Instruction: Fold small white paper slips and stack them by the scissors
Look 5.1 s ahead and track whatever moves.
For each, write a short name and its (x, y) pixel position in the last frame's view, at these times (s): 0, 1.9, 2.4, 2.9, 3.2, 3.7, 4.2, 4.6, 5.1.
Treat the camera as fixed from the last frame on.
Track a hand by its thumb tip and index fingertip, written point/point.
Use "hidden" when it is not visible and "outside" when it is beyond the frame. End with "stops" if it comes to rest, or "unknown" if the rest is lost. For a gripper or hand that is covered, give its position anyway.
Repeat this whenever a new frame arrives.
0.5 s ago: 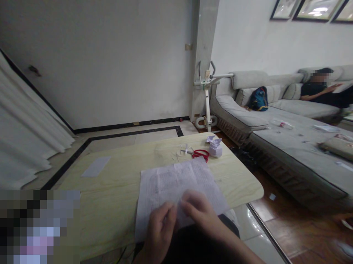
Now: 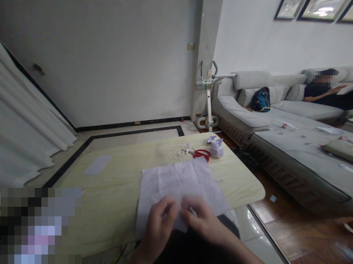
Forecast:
small white paper slip: (180, 215) (182, 201) (181, 200) (185, 198) (184, 202) (182, 207) (185, 213) (178, 202) (177, 201)
right hand: (182, 210)/(187, 217) (183, 198)/(190, 211) (182, 198)/(189, 210) (188, 198)/(192, 210) (186, 200)/(191, 212) (184, 203)/(188, 210) (186, 206)/(190, 215) (181, 204)/(183, 204) (180, 204)/(177, 202)

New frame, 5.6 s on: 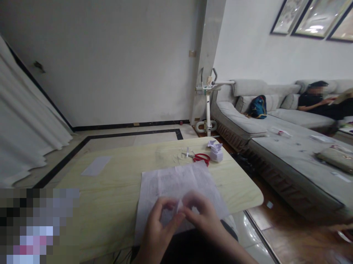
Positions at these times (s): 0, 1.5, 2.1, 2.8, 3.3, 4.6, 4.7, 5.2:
left hand: (181, 210)/(175, 204) (175, 207)/(177, 213) (173, 206)/(174, 218) (176, 206)/(175, 222) (175, 209)/(175, 210) (178, 206)/(178, 215) (177, 206)/(178, 214) (176, 203)/(176, 209)
right hand: (179, 208)/(185, 210) (181, 217)/(182, 217) (179, 209)/(181, 209) (182, 208)/(187, 214) (180, 205)/(184, 211) (183, 207)/(180, 207) (182, 207)/(180, 206) (181, 206)/(183, 209)

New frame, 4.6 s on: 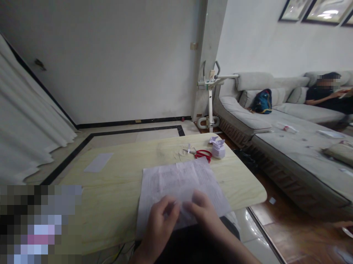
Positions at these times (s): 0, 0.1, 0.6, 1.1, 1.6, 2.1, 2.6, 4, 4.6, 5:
small white paper slip: (184, 202) (184, 202) (182, 200) (182, 203) (182, 203) (181, 205) (182, 202) (184, 206) (185, 209) (187, 210)
left hand: (178, 202)/(179, 211) (178, 202)/(179, 211) (177, 199)/(177, 205) (176, 200)/(179, 210) (175, 203)/(179, 210) (173, 200)/(176, 208) (180, 199)/(183, 209) (184, 206)/(188, 208) (182, 206)/(187, 215) (185, 208)/(190, 211)
right hand: (183, 204)/(181, 204) (183, 204)/(181, 202) (182, 202)/(185, 206) (183, 204)/(182, 205) (183, 205)/(182, 204) (182, 208)/(177, 209) (185, 203)/(181, 204) (185, 198)/(188, 203) (185, 199)/(191, 206) (188, 200)/(195, 207)

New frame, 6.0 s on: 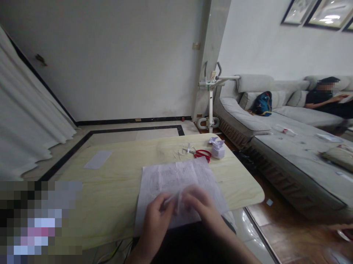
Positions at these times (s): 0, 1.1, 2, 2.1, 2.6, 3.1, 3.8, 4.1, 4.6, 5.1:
left hand: (177, 197)/(179, 202) (177, 200)/(177, 207) (178, 202)/(179, 210) (178, 203)/(180, 210) (179, 201)/(178, 208) (178, 203)/(179, 216) (176, 201)/(174, 212) (177, 202)/(177, 214) (177, 203)/(174, 213) (174, 201)/(176, 203)
right hand: (185, 197)/(184, 199) (181, 202)/(180, 197) (180, 215)/(176, 201) (181, 217)/(176, 200) (180, 205)/(181, 209) (183, 204)/(183, 211) (181, 211)/(180, 197) (184, 216)/(177, 202) stops

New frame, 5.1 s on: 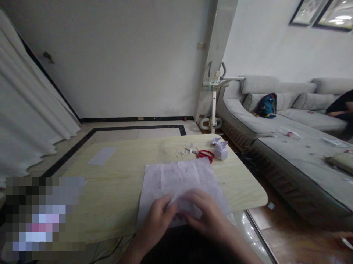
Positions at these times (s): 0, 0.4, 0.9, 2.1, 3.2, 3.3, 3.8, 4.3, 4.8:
left hand: (176, 200)/(178, 203) (178, 201)/(178, 204) (175, 200)/(174, 199) (181, 210)/(175, 198) (178, 208)/(178, 214) (179, 209)/(181, 212) (179, 208)/(184, 211) (178, 203)/(181, 213) (177, 198)/(178, 210)
right hand: (185, 214)/(179, 202) (184, 212)/(179, 205) (187, 209)/(179, 207) (189, 205)/(184, 206) (190, 209)/(185, 199) (190, 209)/(186, 202) (187, 208)/(188, 209) (187, 203)/(188, 205) (187, 196)/(194, 208)

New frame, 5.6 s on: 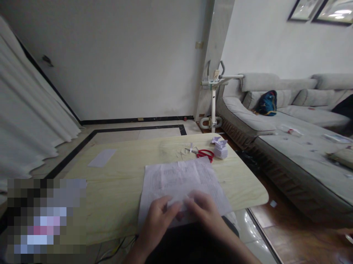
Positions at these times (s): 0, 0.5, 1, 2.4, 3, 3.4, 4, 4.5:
left hand: (179, 200)/(178, 207) (173, 201)/(170, 197) (177, 202)/(179, 210) (174, 200)/(174, 201) (179, 202)/(178, 205) (179, 203)/(179, 206) (174, 198)/(175, 205) (177, 199)/(178, 208)
right hand: (185, 199)/(188, 209) (185, 199)/(187, 208) (184, 202)/(186, 207) (185, 199)/(189, 211) (185, 198)/(189, 210) (187, 196)/(191, 211) (187, 196)/(193, 207) (185, 199)/(185, 201)

